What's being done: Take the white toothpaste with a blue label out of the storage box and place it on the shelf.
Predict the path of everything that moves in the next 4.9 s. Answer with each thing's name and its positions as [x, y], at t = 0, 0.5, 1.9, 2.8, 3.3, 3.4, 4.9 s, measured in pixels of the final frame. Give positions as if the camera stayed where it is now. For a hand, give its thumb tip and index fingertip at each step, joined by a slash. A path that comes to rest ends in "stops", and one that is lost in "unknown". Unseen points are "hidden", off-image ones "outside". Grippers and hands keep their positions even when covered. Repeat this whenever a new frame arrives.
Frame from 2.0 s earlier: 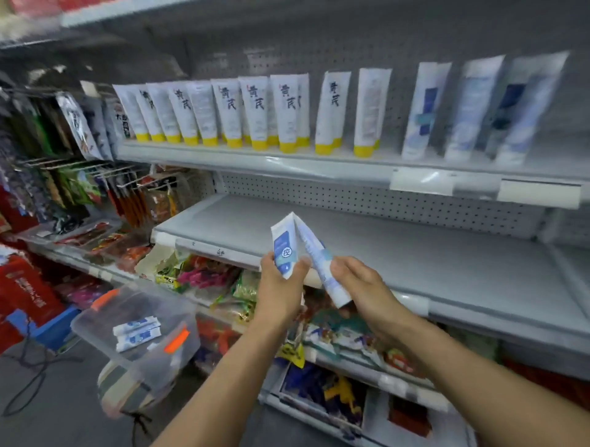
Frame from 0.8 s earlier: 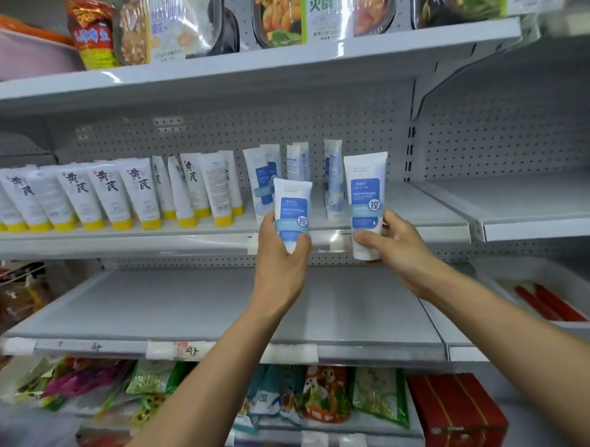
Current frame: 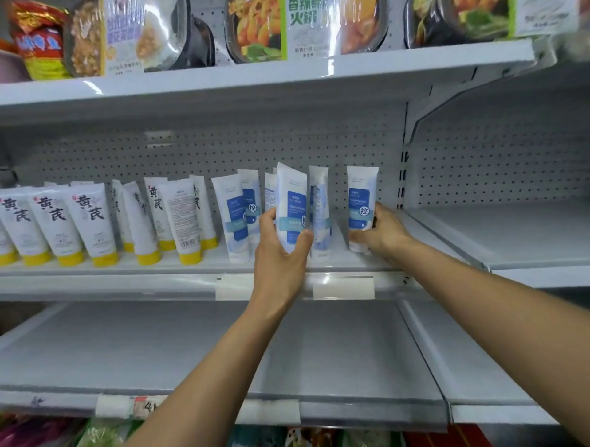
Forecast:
white toothpaste tube with blue label: [293, 210] [298, 207] [365, 212] [373, 216] stops
left hand: [307, 227]/[289, 207] [310, 221]/[299, 210] [328, 256]/[321, 237] [299, 338]/[287, 310] outside outside outside
right hand: [346, 236]/[356, 214] [344, 231]/[350, 212] [351, 248]/[353, 225] [344, 320]/[332, 292] [58, 434]/[61, 399] outside outside

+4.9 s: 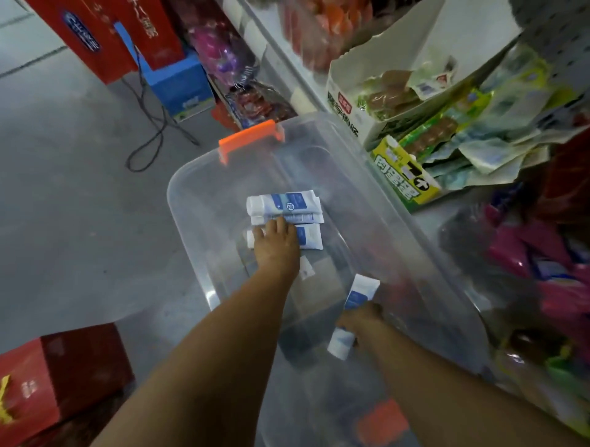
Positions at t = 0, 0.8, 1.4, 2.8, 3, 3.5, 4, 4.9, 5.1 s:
white toothpaste tube with blue label: [354, 313] outside hidden hidden hidden hidden hidden hidden hidden
white toothpaste tube with blue label: [288, 237] outside hidden hidden hidden hidden hidden hidden hidden
left hand: [289, 249]/[288, 221] [384, 388]/[375, 395] unknown
right hand: [335, 323]/[354, 317] [414, 406]/[406, 415] unknown

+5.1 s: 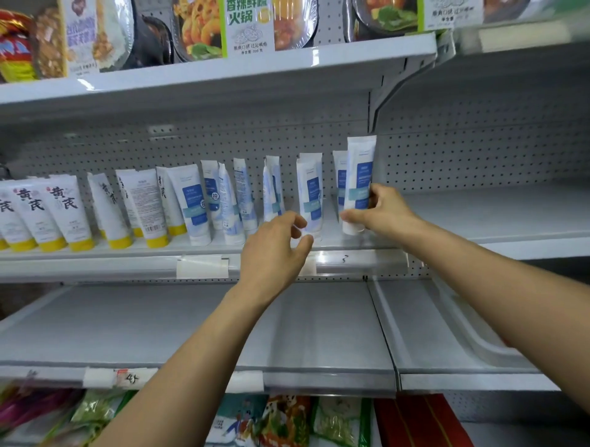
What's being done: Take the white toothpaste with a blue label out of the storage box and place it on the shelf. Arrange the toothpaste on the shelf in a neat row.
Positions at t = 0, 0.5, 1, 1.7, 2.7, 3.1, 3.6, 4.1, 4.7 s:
white toothpaste tube with blue label: [358, 184] [352, 194] stops
left hand: [309, 231]/[305, 221] [306, 237]/[300, 228] [290, 256]/[283, 242] [18, 406]/[15, 389] outside outside outside outside outside
right hand: [340, 215]/[347, 194] [338, 225]/[342, 211] [354, 250]/[352, 221] [74, 373]/[73, 347] outside outside outside outside outside

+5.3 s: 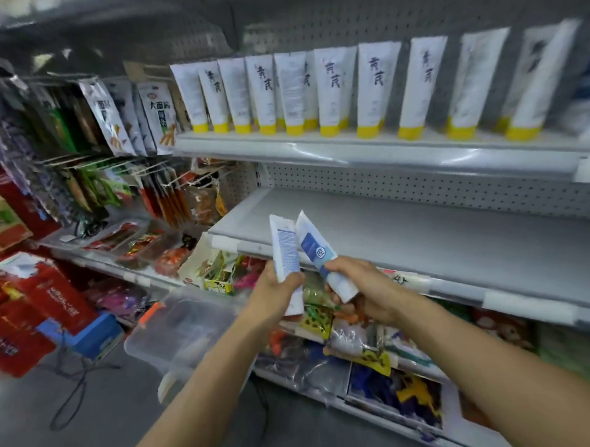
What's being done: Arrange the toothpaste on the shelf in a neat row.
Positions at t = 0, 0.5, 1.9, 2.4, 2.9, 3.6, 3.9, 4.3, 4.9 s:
white toothpaste tube with blue label: [324, 255] outside outside outside outside outside outside outside outside
white toothpaste tube with blue label: [288, 263] outside outside outside outside outside outside outside outside
left hand: [300, 272]/[294, 258] outside outside outside outside outside outside outside outside
right hand: [322, 267]/[323, 277] outside outside outside outside outside outside outside outside

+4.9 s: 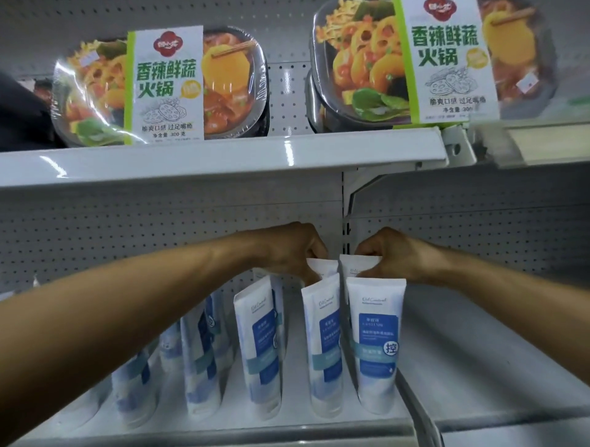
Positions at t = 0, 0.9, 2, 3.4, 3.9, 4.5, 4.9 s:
white toothpaste tube with blue label: [276, 304] [276, 304] [271, 287] [261, 287] [260, 292] stops
white toothpaste tube with blue label: [323, 272] [318, 273] [309, 292] stops
white toothpaste tube with blue label: [358, 268] [350, 270] [352, 289] stops
white toothpaste tube with blue label: [218, 327] [218, 327] [218, 327] [212, 303] [228, 301] stops
left hand: [324, 283]/[328, 273] [324, 276]/[322, 267] [274, 280]/[274, 275] [209, 299]/[225, 293] [230, 286]/[234, 278] [231, 284]/[239, 276] [232, 285]/[238, 275]
right hand: [349, 280]/[362, 277] [342, 279]/[343, 268] [300, 282]/[303, 277] [263, 285]/[269, 279] stops

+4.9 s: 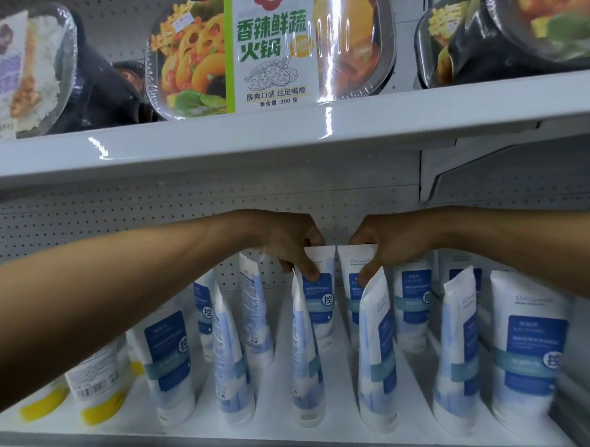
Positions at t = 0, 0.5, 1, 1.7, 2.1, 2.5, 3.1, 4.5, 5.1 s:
white toothpaste tube with blue label: [319, 295] [317, 297] [300, 294] [305, 294] [303, 295] [312, 291] stops
white toothpaste tube with blue label: [255, 309] [254, 313] [254, 300] [263, 294] [265, 298] [257, 297] [254, 293] [259, 320] [259, 320]
white toothpaste tube with blue label: [205, 310] [205, 310] [205, 310] [205, 310] [205, 310] [206, 308] [229, 299] [202, 319] [202, 319]
left hand: [320, 278]/[322, 267] [238, 263]/[255, 247] [276, 274]/[260, 278] [271, 269]/[277, 260] [279, 269]/[283, 264] [202, 274]/[224, 259] [232, 280]/[238, 274] [210, 341]/[233, 287] outside/[456, 397]
right hand: [353, 283]/[353, 273] [325, 251]/[316, 241] [297, 268]/[303, 263] [299, 275]/[299, 272] [296, 273]/[300, 273] [268, 260]/[269, 250] [253, 275]/[257, 274] [366, 281]/[347, 258] [576, 349]/outside

